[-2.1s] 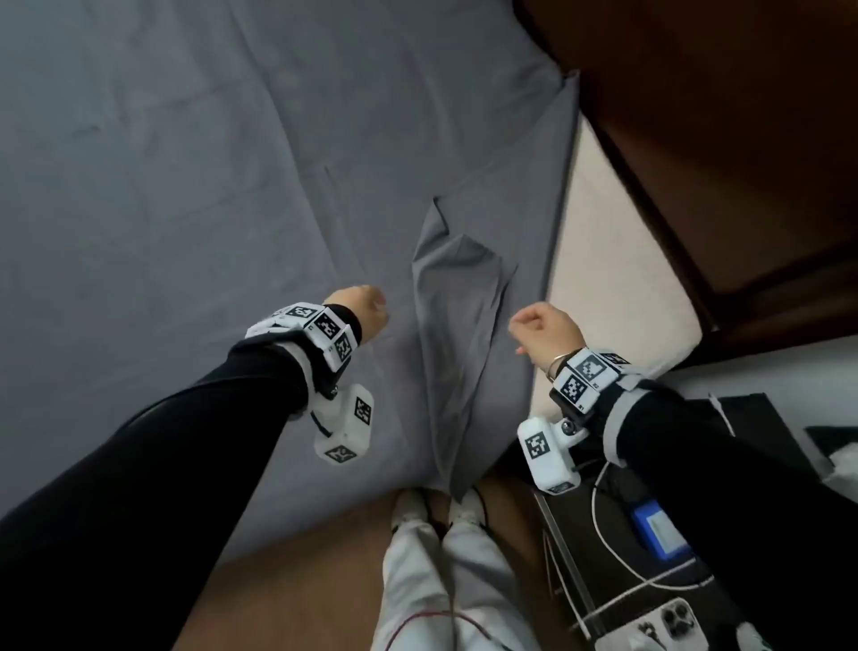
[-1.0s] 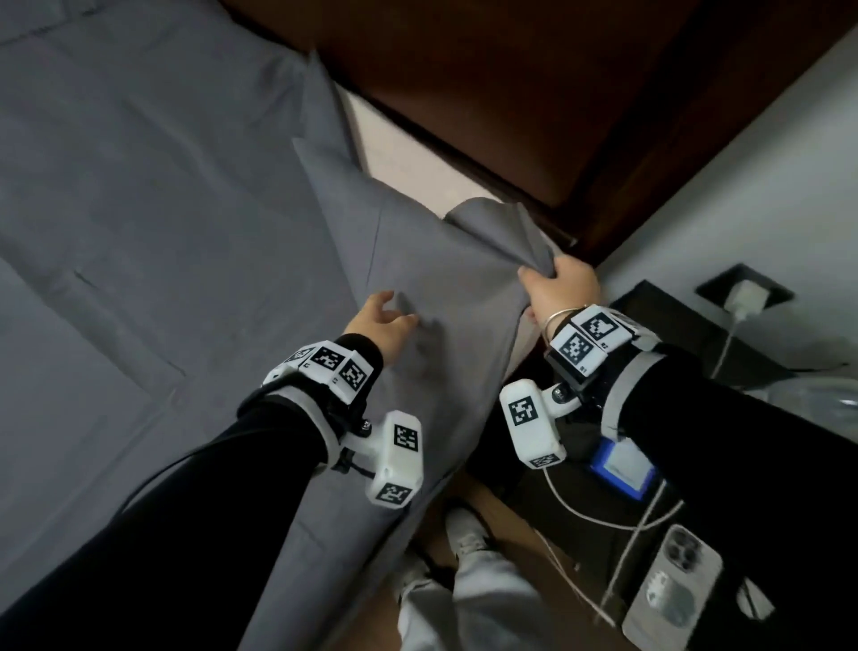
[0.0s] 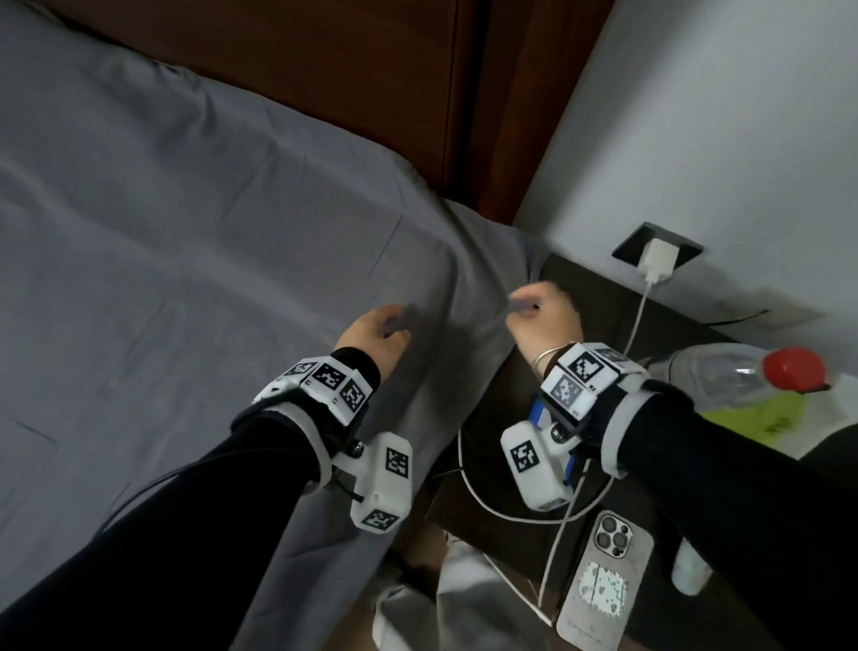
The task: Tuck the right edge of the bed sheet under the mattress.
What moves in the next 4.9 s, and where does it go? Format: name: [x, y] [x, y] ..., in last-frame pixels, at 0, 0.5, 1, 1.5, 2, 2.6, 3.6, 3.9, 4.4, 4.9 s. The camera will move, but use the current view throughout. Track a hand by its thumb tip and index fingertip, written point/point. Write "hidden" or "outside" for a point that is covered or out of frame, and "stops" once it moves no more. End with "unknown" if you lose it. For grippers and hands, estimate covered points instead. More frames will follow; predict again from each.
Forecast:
gray bed sheet: [214, 268] [194, 274] [157, 235] [193, 212] [213, 205] [187, 199] [147, 180] [194, 187] [225, 197] [210, 194]
left hand: [405, 328]/[398, 305] [380, 328]/[373, 296] [359, 292]/[362, 287] [364, 263]/[369, 250] [368, 256]/[367, 247] [352, 245]/[365, 233] [315, 211]/[325, 179] [380, 214]/[394, 185] [394, 189]/[385, 194] [387, 180]/[384, 195]
right hand: [510, 317]/[512, 294] [459, 258]/[471, 253] [439, 228]/[428, 208] [476, 256]/[478, 252] [478, 260]/[471, 266] [495, 274]/[518, 260] [393, 216]/[424, 211] [446, 234]/[457, 231] [419, 236]/[442, 218] [381, 213]/[427, 229]

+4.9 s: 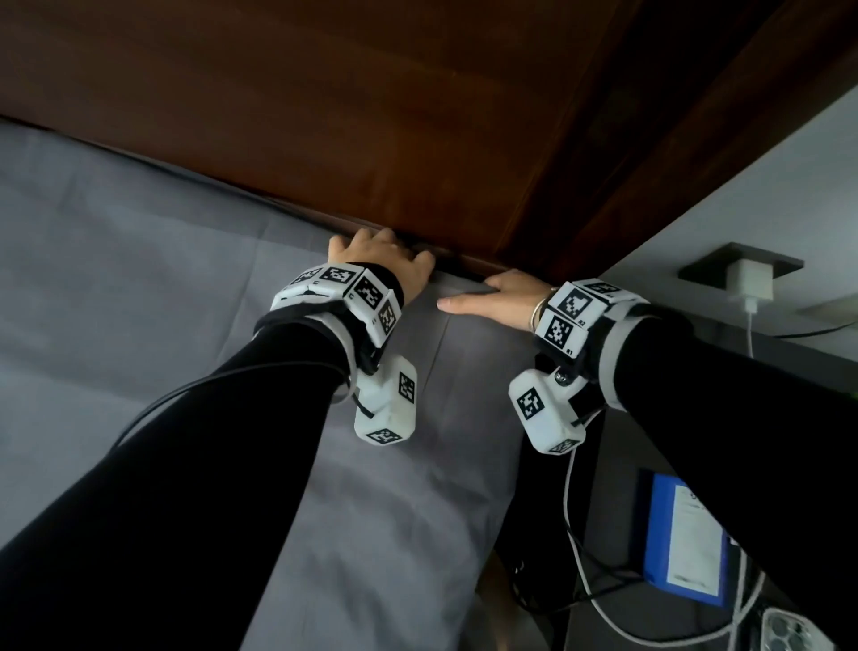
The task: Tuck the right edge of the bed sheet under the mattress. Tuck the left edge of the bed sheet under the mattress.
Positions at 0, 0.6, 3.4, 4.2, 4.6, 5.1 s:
gray bed sheet: [201, 322] [218, 335] [261, 341] [150, 453] outside outside
left hand: [422, 251]/[411, 263] [440, 277]/[453, 260] [482, 313]/[486, 278] [367, 467]/[383, 430] outside outside
right hand: [430, 301]/[469, 293] [527, 304]/[525, 302] [542, 320]/[522, 346] [483, 456]/[525, 423] outside/[293, 604] outside

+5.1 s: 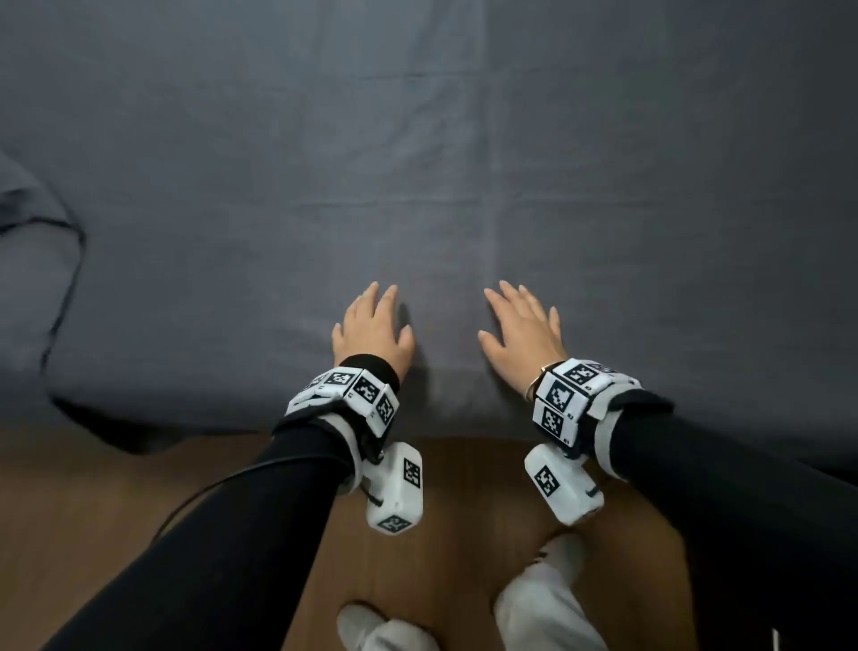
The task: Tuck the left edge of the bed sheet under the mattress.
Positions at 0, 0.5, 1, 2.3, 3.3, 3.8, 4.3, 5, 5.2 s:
gray bed sheet: [442, 201] [442, 201] [442, 201] outside outside outside outside outside outside
left hand: [404, 322]/[388, 279] outside outside outside outside outside outside outside outside
right hand: [482, 328]/[488, 285] [98, 376]/[106, 337] outside/[3, 205] outside outside outside outside outside outside

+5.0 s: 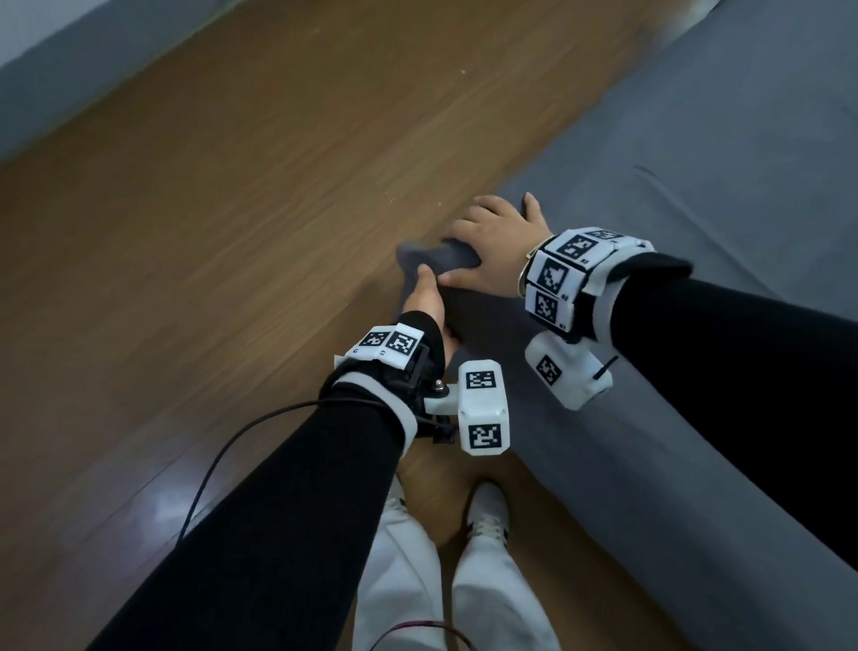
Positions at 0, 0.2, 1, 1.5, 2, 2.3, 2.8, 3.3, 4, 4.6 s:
gray bed sheet: [724, 322] [747, 320] [752, 352] [694, 325] [739, 345] [726, 354] [730, 334] [755, 305] [825, 229] [825, 229]
right hand: [437, 274]/[442, 237] [456, 277]/[464, 238] [458, 266]/[459, 231] [473, 204]/[482, 218] [505, 197]/[504, 210] [485, 215]/[487, 224] [491, 204]/[482, 177] [486, 216]/[474, 194] outside outside

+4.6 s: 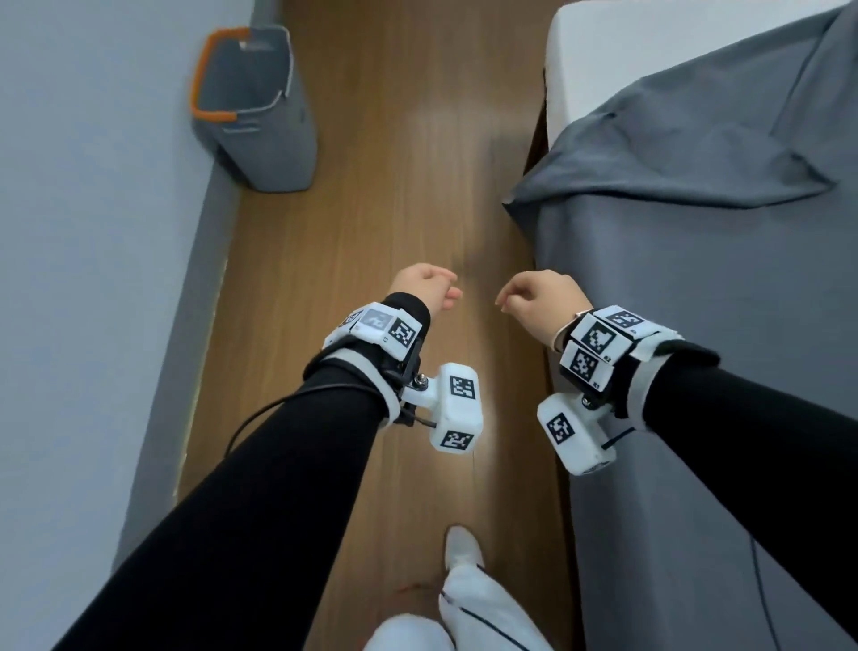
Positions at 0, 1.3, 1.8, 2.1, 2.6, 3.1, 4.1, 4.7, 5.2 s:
gray bed sheet: [737, 282] [737, 282] [834, 239] [774, 174] [649, 126] [645, 139] [682, 134] [670, 124] [664, 121]
left hand: [440, 279]/[459, 275] [660, 117]/[650, 104] [635, 68]/[631, 74] [563, 8]/[556, 19] [482, 4]/outside outside [535, 18]/[531, 29] outside/[577, 23] [559, 17]/[576, 24]
right hand: [512, 295]/[495, 305] [740, 163]/[797, 126] [719, 96]/[717, 100] [635, 11]/[632, 14] outside outside [580, 4]/[581, 22] outside/[596, 1] outside/[594, 8]

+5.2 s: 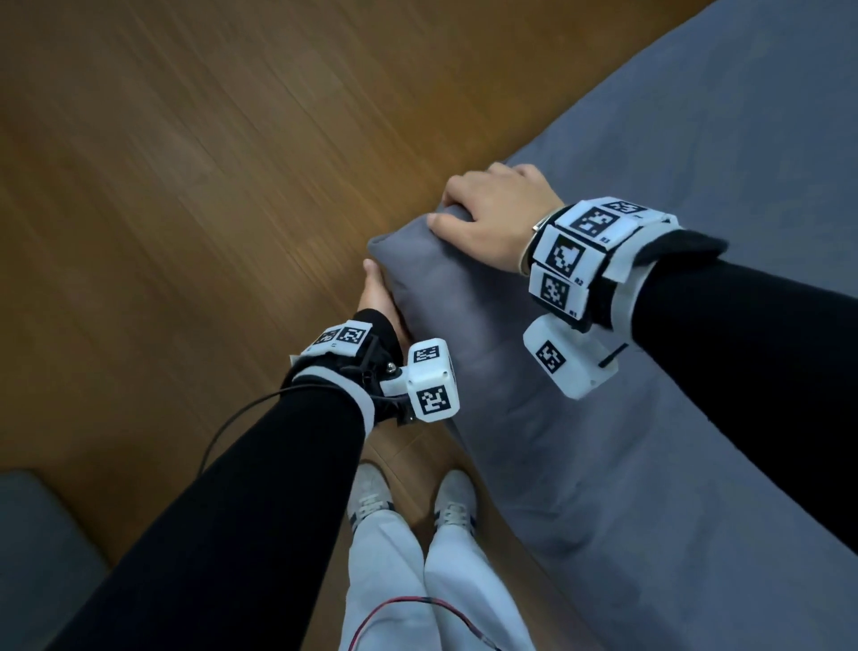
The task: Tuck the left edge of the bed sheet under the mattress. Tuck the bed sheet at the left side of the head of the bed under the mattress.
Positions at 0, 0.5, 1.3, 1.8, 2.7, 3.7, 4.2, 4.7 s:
gray bed sheet: [684, 362] [684, 352] [669, 342] [685, 333] outside stops
left hand: [381, 250]/[431, 257] [396, 179]/[435, 209] [392, 246]/[404, 263] [416, 199]/[408, 245] outside outside outside outside
right hand: [430, 207]/[449, 213] [435, 206]/[451, 213] [419, 221]/[423, 213] [444, 226]/[449, 194] outside outside outside outside

